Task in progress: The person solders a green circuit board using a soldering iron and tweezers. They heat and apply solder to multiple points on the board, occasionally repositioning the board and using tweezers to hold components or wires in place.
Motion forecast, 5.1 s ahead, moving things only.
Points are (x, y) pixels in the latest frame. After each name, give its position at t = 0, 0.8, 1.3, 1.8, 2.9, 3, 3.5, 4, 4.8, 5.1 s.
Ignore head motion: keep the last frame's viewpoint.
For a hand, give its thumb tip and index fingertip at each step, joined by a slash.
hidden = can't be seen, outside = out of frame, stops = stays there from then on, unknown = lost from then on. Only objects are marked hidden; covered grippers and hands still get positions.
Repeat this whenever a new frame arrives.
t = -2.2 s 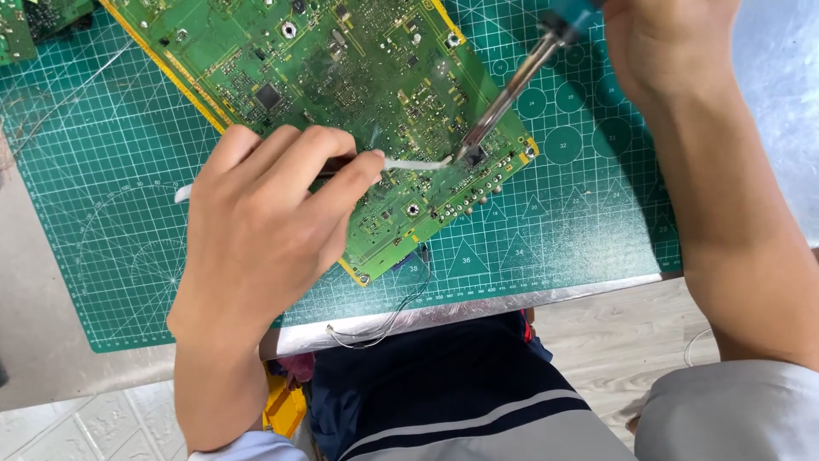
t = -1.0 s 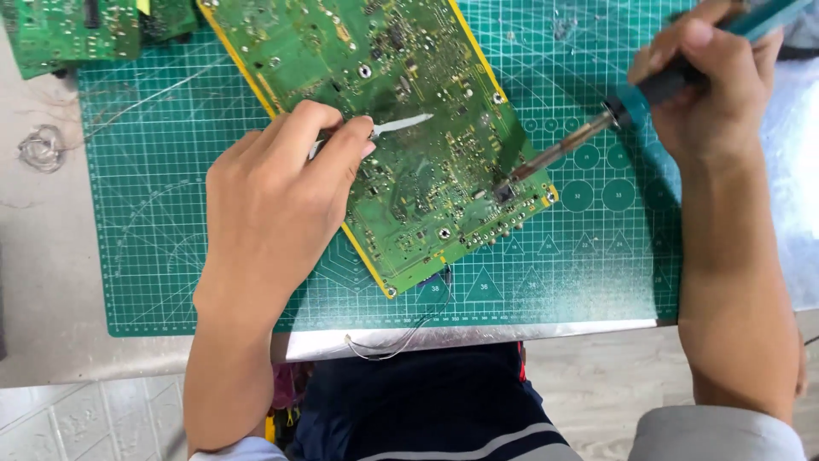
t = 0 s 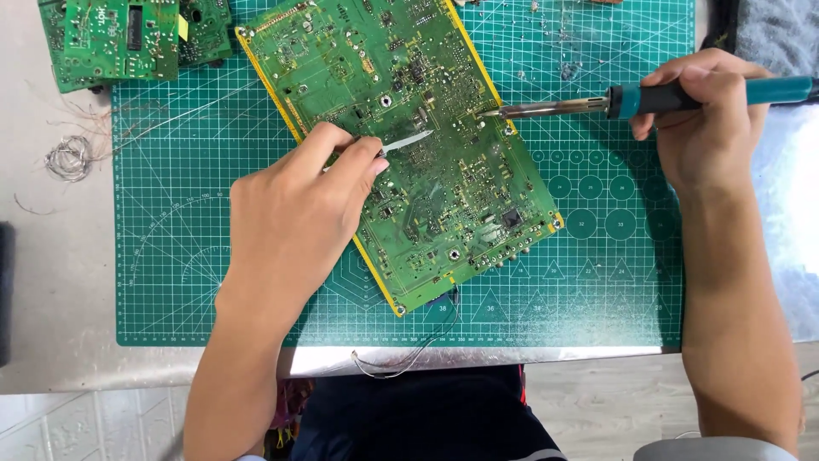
large green circuit board with yellow edges: (403, 128) (403, 128) (403, 128) (403, 128) (403, 128) (403, 128) (403, 128) (390, 137) (356, 137) (367, 129)
soldering iron with teal handle: (627, 102) (638, 37) (637, 59) (620, 59) (618, 57) (616, 58) (618, 66) (615, 90) (605, 101) (624, 87)
metal tweezers: (346, 161) (346, 175) (354, 169) (379, 157) (378, 156) (378, 156) (375, 159) (351, 160) (263, 89) (255, 90)
left hand: (375, 153)/(371, 153) (381, 171)/(392, 164) (348, 164)/(396, 156) (357, 159)/(405, 148) (370, 152)/(410, 146) (373, 152)/(410, 146) (366, 161)/(405, 152) (401, 207)/(384, 156) (281, 89)/(269, 87) (272, 89)/(265, 89)
right hand: (686, 73)/(653, 89) outside/(662, 33) (677, 9)/(667, 42) (658, 7)/(646, 36) (653, 7)/(638, 38) (653, 6)/(639, 36) (647, 22)/(638, 41) (626, 74)/(642, 65) (631, 73)/(625, 78) (653, 56)/(648, 71)

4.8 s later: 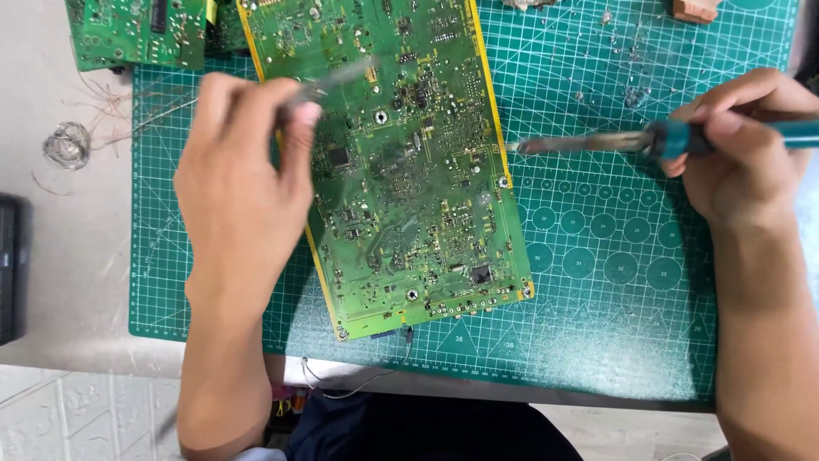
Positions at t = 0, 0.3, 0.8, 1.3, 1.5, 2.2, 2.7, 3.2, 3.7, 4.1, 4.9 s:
soldering iron with teal handle: (672, 140) (698, 127) (698, 130) (710, 174) (691, 160) (655, 161) (655, 162) (647, 170) (643, 170) (639, 175) (638, 176)
metal tweezers: (292, 102) (283, 106) (347, 121) (356, 90) (359, 79) (380, 161) (373, 171) (371, 176) (368, 179) (366, 180) (363, 187)
left hand: (312, 104)/(299, 98) (302, 106)/(294, 103) (363, 136)/(355, 115) outside (402, 71)/(417, 33) (378, 146)/(443, 141) (407, 155)/(432, 162) (409, 164)/(436, 162) (405, 165)/(432, 163) (402, 165)/(426, 164) (403, 171)/(422, 163)
right hand: (710, 112)/(701, 118) (741, 97)/(731, 113) (740, 105)/(722, 108) (752, 148)/(738, 160) (731, 131)/(720, 144) (691, 142)/(677, 142) (693, 145)/(681, 147) (674, 169)/(676, 159) (672, 171)/(675, 154) (660, 187)/(672, 169) (660, 188)/(666, 168)

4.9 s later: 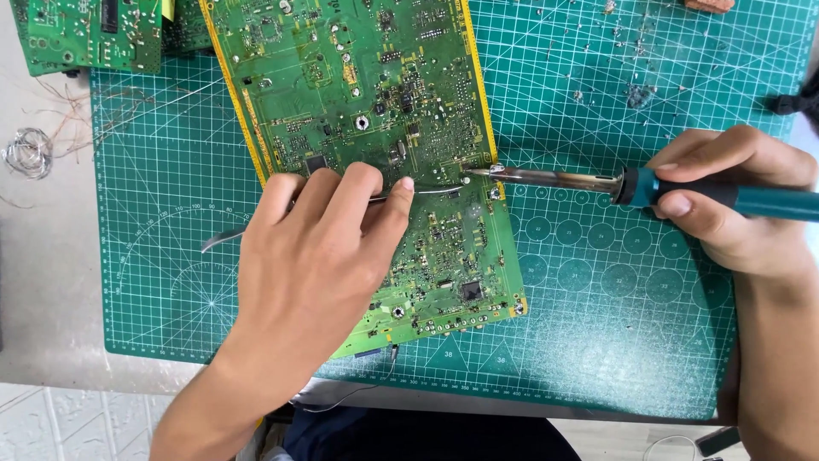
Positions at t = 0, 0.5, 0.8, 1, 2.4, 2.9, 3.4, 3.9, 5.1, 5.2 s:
soldering iron with teal handle: (640, 187) (638, 188) (638, 187) (638, 187) (649, 190) (646, 189) (632, 187) (635, 187) (637, 193) (657, 184)
left hand: (380, 187)/(400, 180) (359, 195)/(401, 184) (359, 192)/(404, 184) (358, 191)/(400, 180) (361, 194)/(395, 185) (363, 192)/(398, 183) (371, 193)/(407, 183) (359, 195)/(397, 185) (354, 201)/(393, 187) (355, 201)/(392, 187)
right hand: (664, 201)/(671, 179) (661, 201)/(671, 180) (663, 200)/(673, 178) (663, 201)/(673, 180) (680, 189)/(682, 178) (675, 191)/(680, 175) (659, 194)/(662, 176) (666, 192)/(665, 174) (669, 195)/(668, 180) (691, 178)/(690, 167)

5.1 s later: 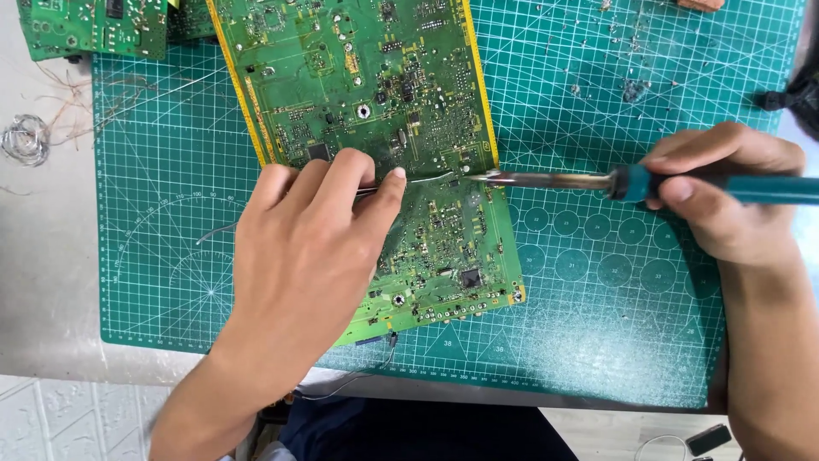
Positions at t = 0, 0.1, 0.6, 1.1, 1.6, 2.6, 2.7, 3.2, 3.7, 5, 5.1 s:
soldering iron with teal handle: (632, 183) (651, 175) (642, 180) (656, 204) (658, 184) (637, 148) (637, 146) (637, 146) (637, 147) (650, 144) (646, 145)
left hand: (359, 186)/(397, 173) (359, 186)/(396, 172) (359, 182)/(397, 168) (380, 179)/(396, 165) (368, 181)/(396, 169) (362, 205)/(389, 179) (359, 207)/(393, 181) (355, 209)/(390, 179) (356, 209)/(392, 179) (357, 190)/(393, 173) (370, 190)/(399, 171)
right hand: (662, 185)/(662, 171) (684, 168)/(683, 158) (673, 176)/(675, 166) (699, 204)/(679, 184) (724, 203)/(688, 166) (696, 115)/(672, 134) (694, 113)/(671, 133) (695, 111)/(669, 131) (696, 111)/(671, 131) (717, 105)/(685, 130) (712, 109)/(684, 132)

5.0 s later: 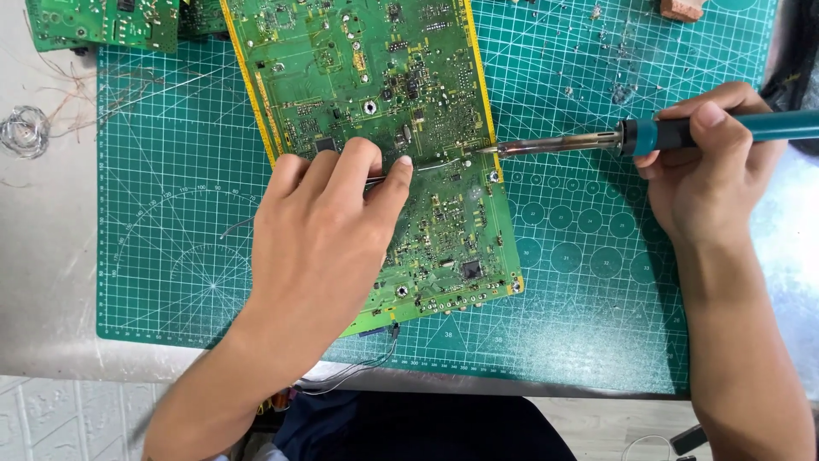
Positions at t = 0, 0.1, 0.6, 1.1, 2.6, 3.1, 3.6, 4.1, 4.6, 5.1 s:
soldering iron with teal handle: (642, 137) (638, 138) (639, 136) (634, 130) (559, 228) (540, 238) (533, 236) (540, 239) (585, 243) (586, 236)
metal tweezers: (343, 191) (349, 189) (349, 186) (349, 184) (347, 189) (349, 196) (350, 203) (352, 161) outside outside
left hand: (368, 175)/(403, 159) (380, 175)/(408, 156) (384, 169)/(409, 151) (392, 168)/(408, 155) (351, 187)/(385, 153) (355, 194)/(389, 158) (355, 201)/(388, 162) (359, 173)/(392, 142) outside outside
right hand: (704, 100)/(675, 124) (699, 103)/(674, 126) (696, 102)/(668, 126) (688, 95)/(658, 117) (566, 250)/(573, 255) (538, 270)/(555, 264) (533, 262)/(550, 265) (540, 266)/(556, 272) (582, 270)/(594, 265) (587, 262)/(598, 258)

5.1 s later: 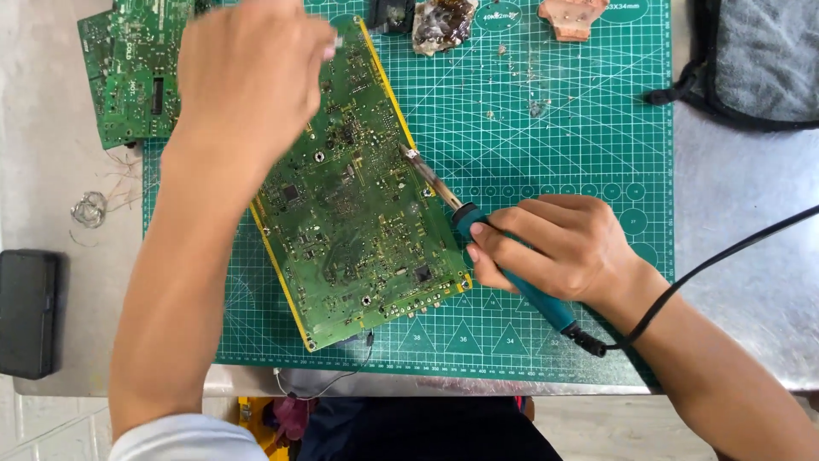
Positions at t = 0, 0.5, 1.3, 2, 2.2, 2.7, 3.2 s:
soldering iron with teal handle: (470, 222) (467, 225) (458, 238) stops
metal tweezers: (320, 49) (294, 169) (284, 171) (291, 180) (293, 183) (303, 197) (311, 203)
left hand: (311, 35)/(318, 59) (305, 154)/(331, 152) (313, 151)/(325, 153) (309, 162)/(326, 160) (309, 166)/(326, 164) (306, 186)/(329, 172) (302, 203)/(336, 182)
right hand: (473, 243)/(485, 240) (478, 244)/(486, 237) (463, 262)/(479, 260) (454, 257)/(475, 264) stops

